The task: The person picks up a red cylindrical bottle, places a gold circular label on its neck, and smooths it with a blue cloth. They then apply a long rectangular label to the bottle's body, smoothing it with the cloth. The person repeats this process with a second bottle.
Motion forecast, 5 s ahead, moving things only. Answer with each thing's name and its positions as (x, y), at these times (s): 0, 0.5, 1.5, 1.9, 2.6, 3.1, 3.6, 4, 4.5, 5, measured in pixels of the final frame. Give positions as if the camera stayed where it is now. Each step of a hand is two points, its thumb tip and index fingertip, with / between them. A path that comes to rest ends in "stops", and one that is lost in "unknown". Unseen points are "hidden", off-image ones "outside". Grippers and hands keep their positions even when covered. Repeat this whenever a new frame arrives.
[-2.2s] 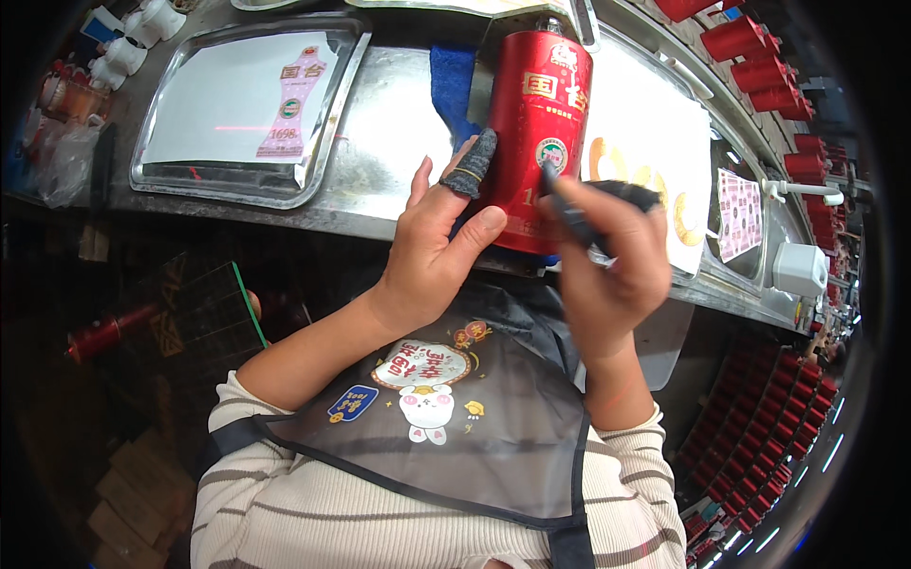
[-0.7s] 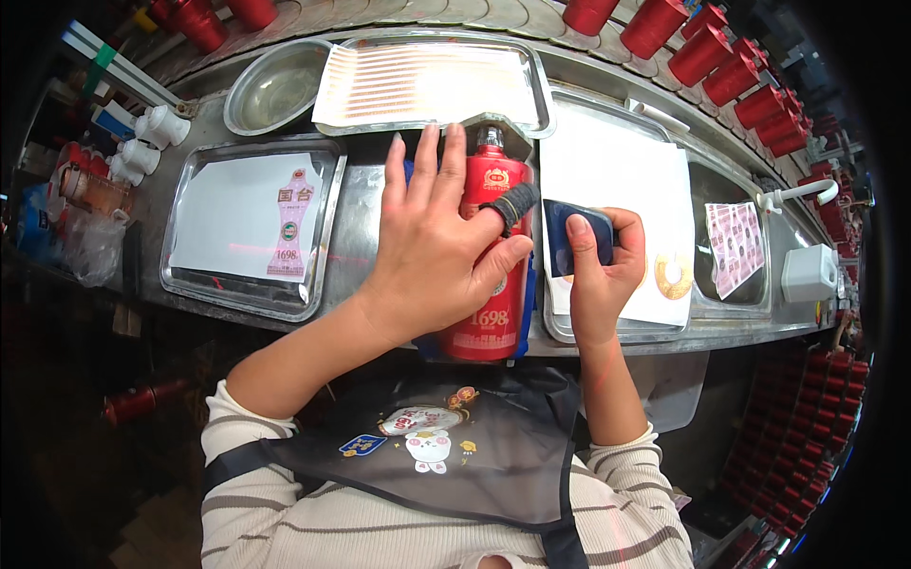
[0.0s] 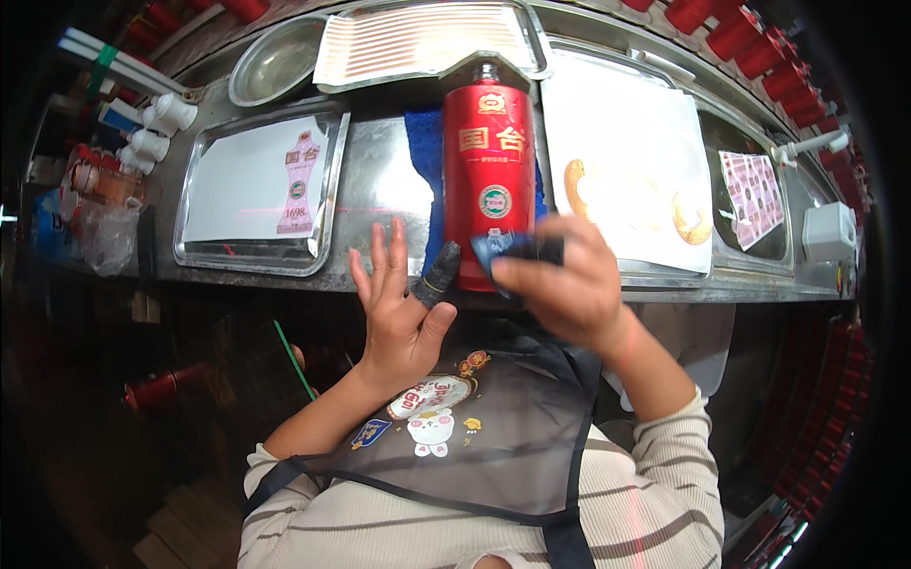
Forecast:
dark blue scraper card: (510, 252) (561, 280) (599, 256) (603, 239) (683, 153) (585, 335) (578, 333) (572, 332) (567, 333) (551, 336)
thin gold strip label: hidden hidden hidden hidden (541, 32) (491, 278) stops
left hand: (455, 303)/(443, 276) (458, 258)/(450, 212) (329, 93)/(304, 102) (309, 97)/(295, 103) (469, 2)/outside (427, 284)/(408, 253) (427, 276)/(409, 246) (428, 275)/(411, 247) (424, 273)/(410, 242) (468, 271)/(438, 205)
right hand: (509, 272)/(499, 260) (548, 268)/(564, 267) (603, 236)/(605, 219) (607, 219)/(608, 207) (609, 74)/(610, 90) (557, 281)/(563, 288) (551, 274)/(557, 281) (543, 271)/(552, 277) (539, 270)/(544, 274) (514, 274)/(537, 270)

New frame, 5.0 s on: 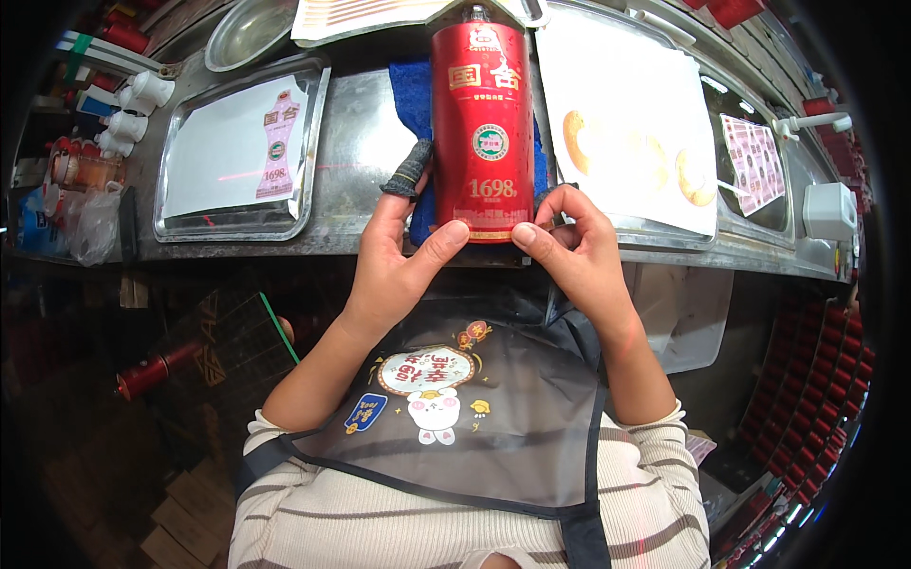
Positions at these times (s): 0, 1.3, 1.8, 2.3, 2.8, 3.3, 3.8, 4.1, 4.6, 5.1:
red bottle with gold lettering: (483, 128) (482, 131) (480, 132) (480, 131) (479, 132) (474, 132) (465, 137) (463, 136) (453, 144) (466, 142)
thin gold strip label: (488, 236) (495, 238) (498, 241) (500, 241) (504, 243) (504, 243) (512, 242) (504, 236) (515, 235) (516, 231)
left hand: (465, 226)/(431, 156) (461, 230)/(431, 156) (472, 238)/(437, 160) (473, 237)/(439, 160) (479, 242)/(441, 163) (482, 244)/(440, 164) (462, 227)/(450, 167) (445, 213)/(442, 159) (467, 230)/(462, 184) (479, 289)/(455, 284)
right hand: (514, 231)/(540, 227) (534, 225)/(546, 230) (520, 234)/(546, 232) (520, 233)/(546, 231) (523, 236)/(547, 231) (520, 235)/(548, 231) (536, 234)/(561, 226) (543, 229)/(567, 223) stops

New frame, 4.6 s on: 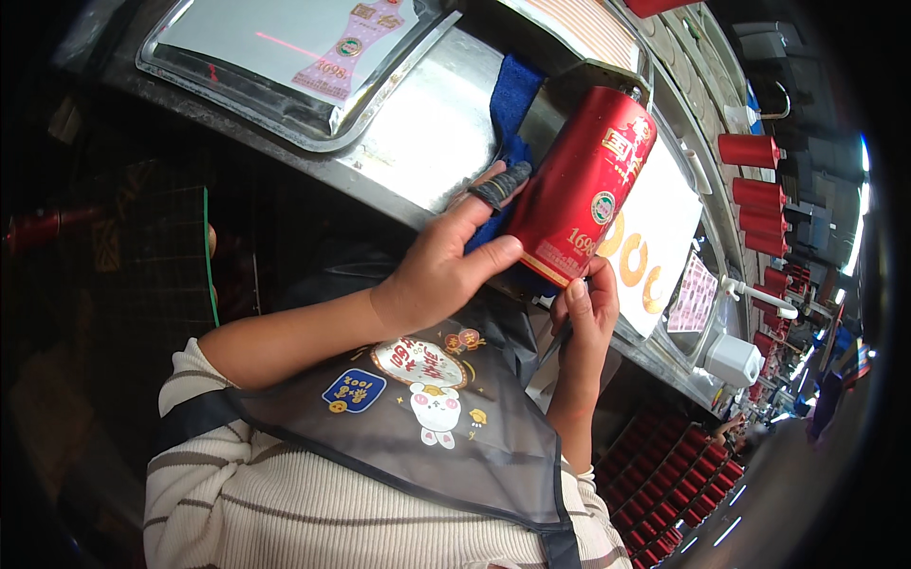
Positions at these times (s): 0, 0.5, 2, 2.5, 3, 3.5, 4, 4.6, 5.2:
red bottle with gold lettering: (584, 185) (584, 186) (565, 169) (565, 169) (565, 171) (554, 165) (569, 169) stops
thin gold strip label: (542, 270) (538, 266) (525, 256) (530, 262) (516, 259) (524, 263) (535, 270) (525, 268) (518, 265)
left hand: (523, 250)/(521, 203) (486, 300)/(454, 283) (485, 262)/(520, 204) (479, 272)/(509, 253) (505, 259)/(552, 215) (468, 270)/(493, 241) (519, 265)/(542, 241) (487, 272)/(510, 253) (502, 269)/(541, 223)
right hand: (570, 277)/(575, 281) (567, 275)/(576, 277) (554, 282)/(558, 287) (553, 274)/(559, 283) (545, 280)/(546, 282) (555, 281)/(559, 285) (550, 275)/(549, 278) stops

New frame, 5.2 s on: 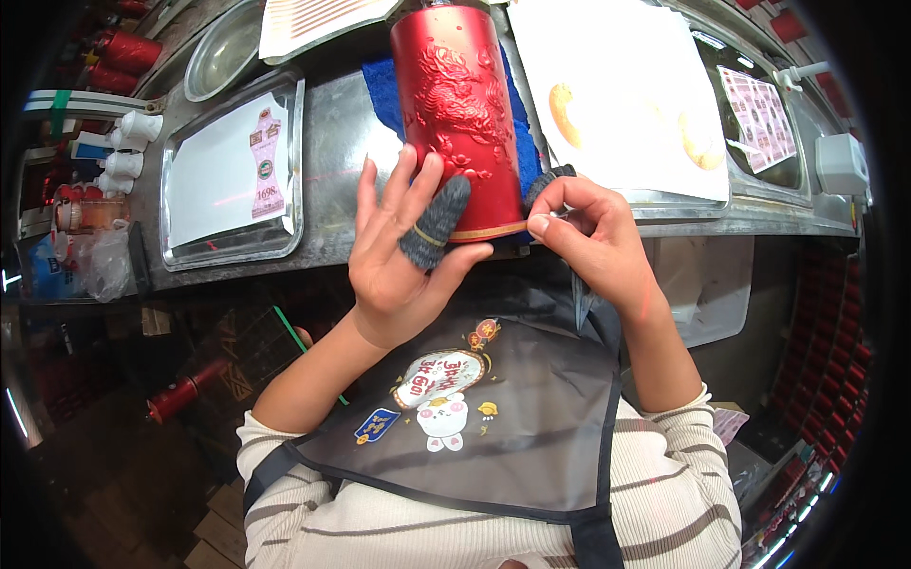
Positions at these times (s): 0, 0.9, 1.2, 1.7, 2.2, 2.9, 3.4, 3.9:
dark blue scraper card: (581, 299) (576, 293) (539, 315) (548, 304) (550, 270) hidden hidden (541, 298)
thin gold strip label: (491, 232) (486, 233) (467, 237) (475, 235) (483, 233) (497, 233) (498, 232) (510, 225)
left hand: (475, 247)/(458, 188) (475, 243)/(458, 182) (448, 275)/(430, 230) (473, 263)/(459, 253) (474, 252)/(441, 191) (449, 265)/(436, 230) (443, 263)/(440, 233) (462, 254)/(475, 231)
right hand: (532, 224)/(538, 227) (529, 218)/(535, 222) (495, 230)/(535, 208) (514, 219)/(536, 208) (499, 249)/(526, 203) (462, 236)/(513, 183) (466, 234)/(510, 186) (532, 221)/(530, 192)

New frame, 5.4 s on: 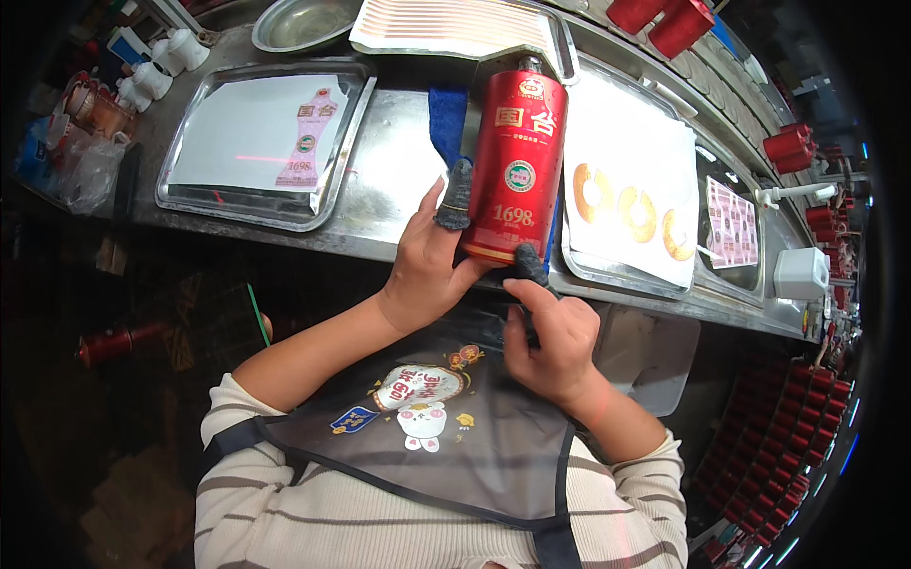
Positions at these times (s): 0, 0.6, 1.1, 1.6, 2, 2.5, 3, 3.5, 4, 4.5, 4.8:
red bottle with gold lettering: (515, 165) (515, 164) (532, 191) (94, 371) (104, 370) (112, 375) hidden hidden hidden hidden (92, 357)
dark blue scraper card: (527, 327) (578, 309) (468, 262) (350, 217) (601, 205) (532, 242) (581, 244) (643, 283) (653, 243) (657, 150) (663, 143)
thin gold strip label: (491, 253) (502, 254) (525, 271) hidden hidden hidden hidden hidden hidden hidden hidden
plain red bottle: hidden hidden hidden (122, 34) (122, 34) (122, 34) (122, 34) outside (329, 128) (383, 146) (406, 127)
gold ring-shaped label: (636, 215) (636, 215) (636, 215) (636, 215) (636, 215) (636, 215) (636, 215) (636, 215) (618, 202) (616, 131) (636, 116)
left hand: (498, 256)/(478, 188) (436, 106)/(444, 90) (519, 76)/(495, 68) (85, 353)/(87, 360) (87, 358)/(86, 367) (86, 367)/(82, 377) outside outside (368, 117)/(332, 41) (404, 219)/(356, 76) (422, 205)/(376, 77)
right hand: (520, 307)/(513, 283) (552, 294)/(551, 274) (507, 276)/(553, 212) (379, 285)/(337, 190) (569, 225)/(582, 153) (514, 274)/(528, 207) (624, 198)/(584, 199) (649, 238)/(637, 244) (641, 210)/(664, 200) (635, 118)/(637, 104) (649, 109)/(650, 108)

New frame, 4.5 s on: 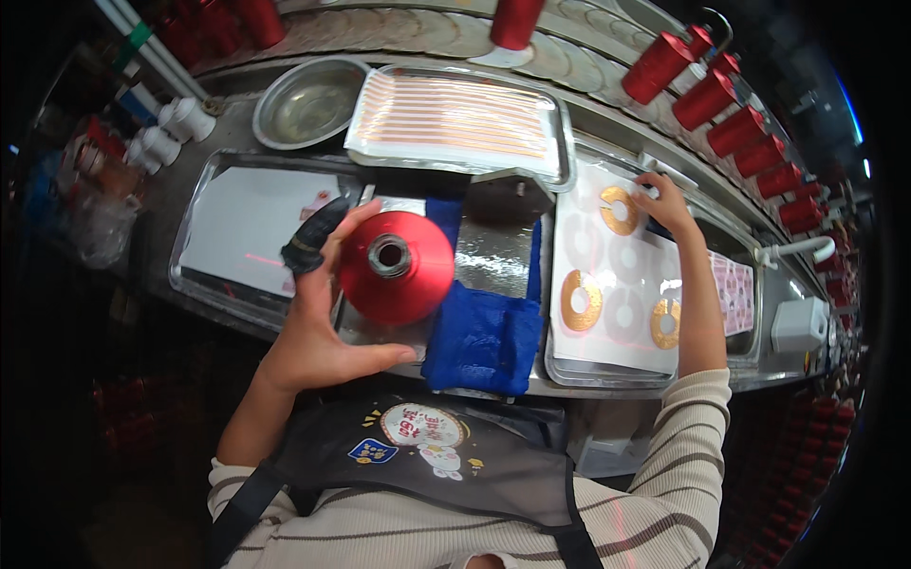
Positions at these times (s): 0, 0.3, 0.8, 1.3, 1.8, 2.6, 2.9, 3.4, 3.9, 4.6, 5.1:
dark blue scraper card: (658, 228) (664, 219) (603, 343) (509, 325) (503, 321) (493, 337) (492, 334) hidden hidden hidden hidden
plain red bottle: (396, 267) (418, 263) (410, 257) (405, 259) (419, 256) (402, 258) (403, 257) (415, 256) stops
gold ring-shaped label: (618, 211) (638, 193) (539, 229) (458, 250) (452, 243) (441, 254) (441, 253) (433, 254) stops
left hand: (416, 352)/(370, 209) (432, 331)/(389, 209) (429, 326)/(391, 200) (415, 316)/(394, 208) (403, 260)/(386, 228) (403, 278)/(397, 203) (401, 274)/(396, 200) (406, 280)/(395, 204) (398, 279)/(394, 197) (402, 282)/(393, 202) (438, 292)/(396, 209)
right hand: (637, 197)/(640, 181) (651, 186)/(652, 184) (589, 232)/(571, 193) (491, 236)/(495, 190) (480, 242)/(500, 179) (464, 255)/(494, 172) (467, 250)/(494, 171) (467, 263)/(489, 182) (456, 266)/(483, 182) (451, 266)/(481, 181) (451, 271)/(474, 183)

